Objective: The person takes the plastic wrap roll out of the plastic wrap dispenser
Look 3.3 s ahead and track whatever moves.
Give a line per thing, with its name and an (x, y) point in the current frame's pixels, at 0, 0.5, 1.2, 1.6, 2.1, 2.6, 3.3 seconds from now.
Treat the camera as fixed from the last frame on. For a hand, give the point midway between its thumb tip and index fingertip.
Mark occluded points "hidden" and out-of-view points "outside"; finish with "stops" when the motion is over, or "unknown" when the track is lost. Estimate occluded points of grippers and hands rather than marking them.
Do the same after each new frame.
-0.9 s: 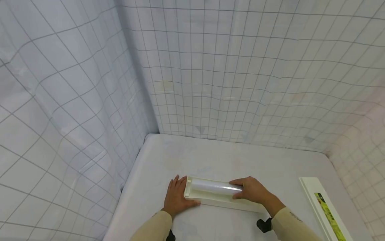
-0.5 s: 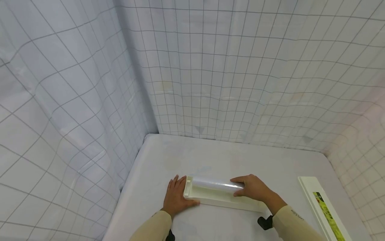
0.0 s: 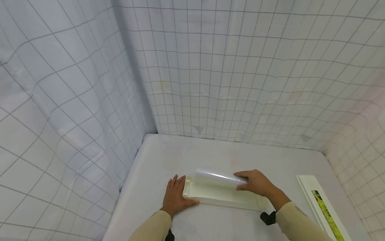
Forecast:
clear plastic wrap roll: (229, 179) (236, 173) (248, 166) (257, 165) (267, 168) (279, 172) (282, 178)
right hand: (228, 182) (236, 175) (247, 170) (256, 170) (267, 174) (279, 180) (281, 185)

